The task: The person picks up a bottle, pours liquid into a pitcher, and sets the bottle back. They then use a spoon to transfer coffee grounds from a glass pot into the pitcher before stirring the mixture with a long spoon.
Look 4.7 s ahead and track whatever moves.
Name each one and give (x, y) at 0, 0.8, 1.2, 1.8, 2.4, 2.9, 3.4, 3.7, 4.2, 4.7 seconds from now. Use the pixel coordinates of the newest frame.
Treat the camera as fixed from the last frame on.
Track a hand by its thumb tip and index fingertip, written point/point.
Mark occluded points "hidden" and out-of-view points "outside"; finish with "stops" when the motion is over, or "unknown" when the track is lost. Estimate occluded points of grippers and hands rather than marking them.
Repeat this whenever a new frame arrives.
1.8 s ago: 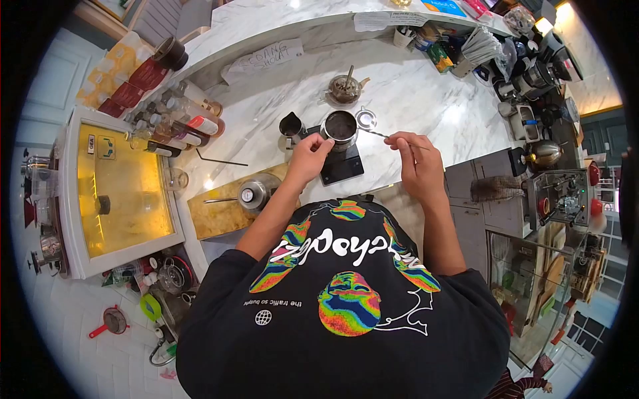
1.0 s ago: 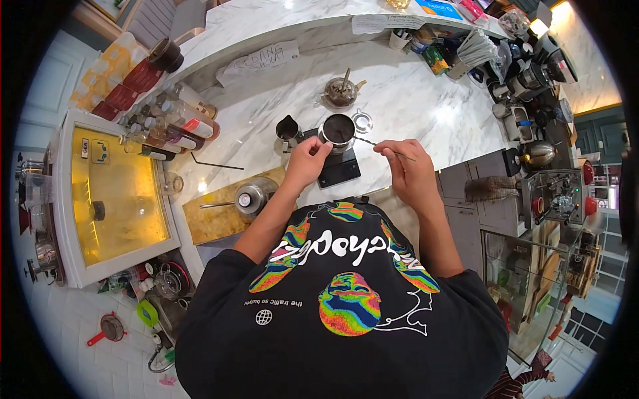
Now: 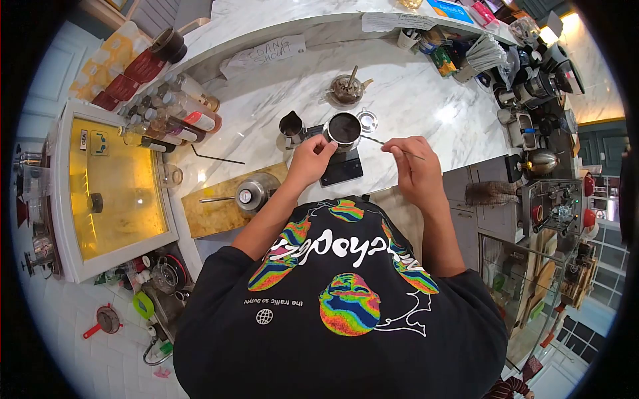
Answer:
right hand: (392, 147)/(390, 143) (394, 142)/(390, 140) (397, 138)/(389, 138) (401, 136)/(393, 136) (397, 135)/(392, 135) (400, 136)/(392, 137) (391, 140)/(385, 140) (396, 137)/(389, 137) stops

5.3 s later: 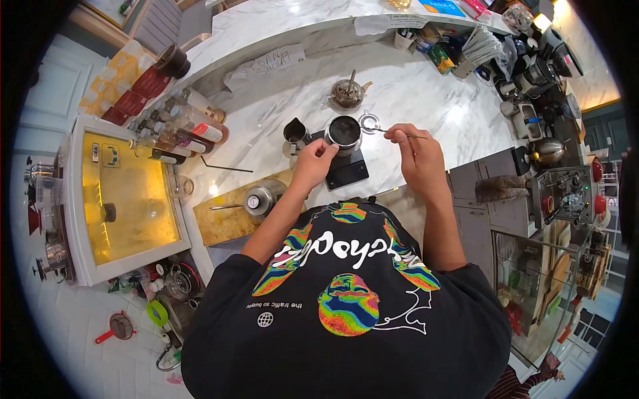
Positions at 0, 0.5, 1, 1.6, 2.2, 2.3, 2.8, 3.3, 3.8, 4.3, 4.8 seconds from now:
long twisted bar spoon: (387, 132) (387, 134) (383, 127) (388, 129) (392, 117) (393, 119) (394, 119) (396, 114) stops
right hand: (396, 131)/(390, 133) (397, 129)/(392, 132) (395, 124)/(389, 129) (397, 124)/(391, 126) (401, 113)/(395, 116) (402, 114)/(397, 117) (405, 117)/(398, 117) (403, 112)/(397, 115) stops

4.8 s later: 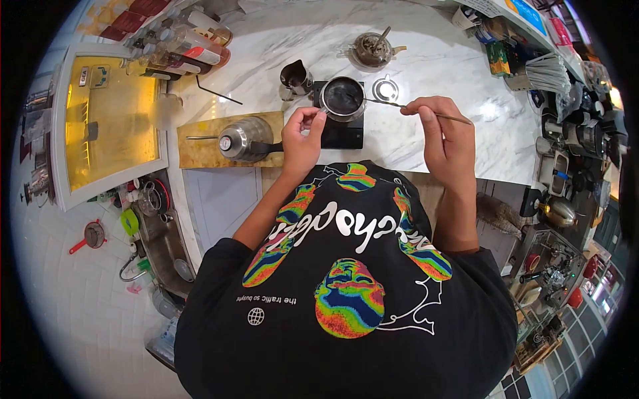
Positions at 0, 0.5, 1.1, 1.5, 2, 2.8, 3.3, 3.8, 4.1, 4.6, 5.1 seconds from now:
long twisted bar spoon: (409, 109) (406, 104) (401, 107) (402, 105) (405, 107) (406, 106) (406, 105) (408, 101) (404, 100) (426, 103) (419, 56)
left hand: (322, 112)/(321, 112) (323, 111)/(321, 112) (322, 110)/(321, 110) (323, 111)/(321, 109) (323, 113)/(318, 106) (324, 114)/(320, 104) (324, 114)/(319, 104) (325, 113)/(320, 104) (325, 114)/(319, 105) (322, 114)/(309, 99) (300, 131)/(286, 117)
right hand: (420, 106)/(411, 106) (414, 105)/(406, 105) (410, 107)/(403, 105) (412, 106)/(403, 106) (415, 105)/(406, 105) (414, 105)/(406, 106) (416, 104)/(408, 104) (415, 104)/(407, 103) (412, 102)/(406, 103) (443, 104)/(427, 104) (476, 50)/(453, 51)

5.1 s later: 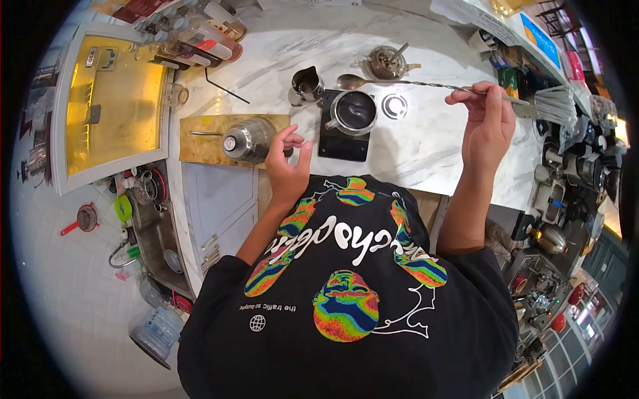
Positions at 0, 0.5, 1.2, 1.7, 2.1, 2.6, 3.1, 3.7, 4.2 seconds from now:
long twisted bar spoon: (439, 86) (323, 58) (329, 36) stops
glass teapot of coffee grounds: (386, 64) (386, 64) (386, 64) (386, 64) (388, 62) (387, 61) (396, 42) (360, 70) (282, 100)
small metal spoon: (398, 53) (398, 53) (398, 53) (398, 53) (398, 53) (403, 48) (423, 44) (411, 110) (299, 168)
left hand: (308, 141)/(295, 125) (289, 151)/(281, 139) (292, 115)/(287, 108) (362, 55)/(365, 46) (368, 58)/(368, 47) (376, 59)/(367, 60) (367, 41)/(356, 49) (322, 99)/(305, 116) (250, 148)/(244, 161)
right hand: (495, 86)/(473, 83) (344, 34)/(340, 46) (396, 63)/(392, 59) (422, 77)/(419, 73) (417, 59)/(416, 57) (401, 45)/(402, 49) (423, 49)/(424, 43) (399, 117)/(410, 103) (301, 167)/(296, 161)

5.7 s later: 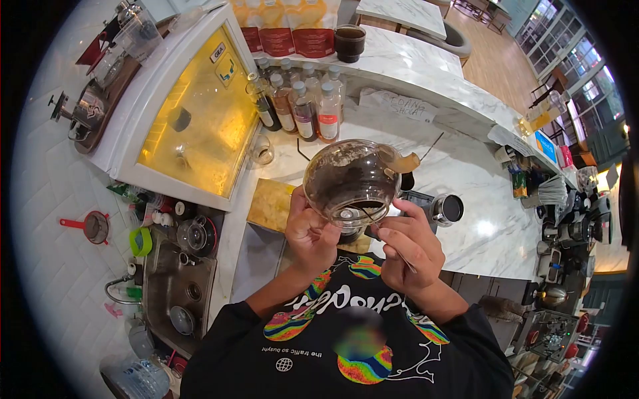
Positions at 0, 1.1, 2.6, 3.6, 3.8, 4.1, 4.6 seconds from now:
glass teapot of coffee grounds: (352, 183) (350, 186) (430, 183) (479, 209) (480, 210) (477, 214) (477, 220)
small metal spoon: (382, 234) (378, 218) (480, 207) (507, 225) (505, 227) (505, 232) (500, 243)
left hand: (340, 217)/(331, 225) (338, 220)/(326, 229) (414, 203)/(415, 217) (473, 232)/(466, 239) (475, 235)/(465, 243) (472, 240)/(460, 251) (466, 251)/(459, 234)
right hand: (373, 239)/(380, 229) (389, 219)/(379, 211) (487, 209)/(487, 205) (508, 232)/(513, 226) (506, 234)/(511, 228) (506, 242)/(512, 233) (502, 244)/(510, 242)

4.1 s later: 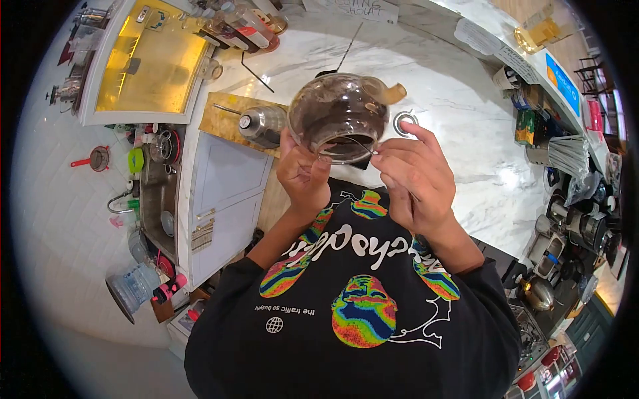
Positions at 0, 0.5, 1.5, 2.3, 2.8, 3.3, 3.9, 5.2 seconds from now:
glass teapot of coffee grounds: (338, 117) (320, 123) (330, 104) (305, 87) (298, 86) (287, 85) (306, 89) (308, 90)
small metal spoon: (374, 153) (341, 166) (358, 130) (395, 123) (291, 147) (293, 129) (313, 133) (314, 130)
left hand: (325, 154)/(318, 168) (302, 166)/(300, 141) (314, 134)/(304, 152) (285, 107)/(282, 123) (272, 113)/(271, 120) (266, 115)/(258, 124) (279, 119)/(269, 124) (284, 117)/(271, 123)
right hand: (380, 171)/(376, 157) (356, 172)/(345, 169) (378, 129)/(364, 121) (398, 145)/(396, 130) (307, 163)/(291, 148) (303, 148)/(287, 132) (320, 153)/(307, 136) (323, 151)/(310, 135)

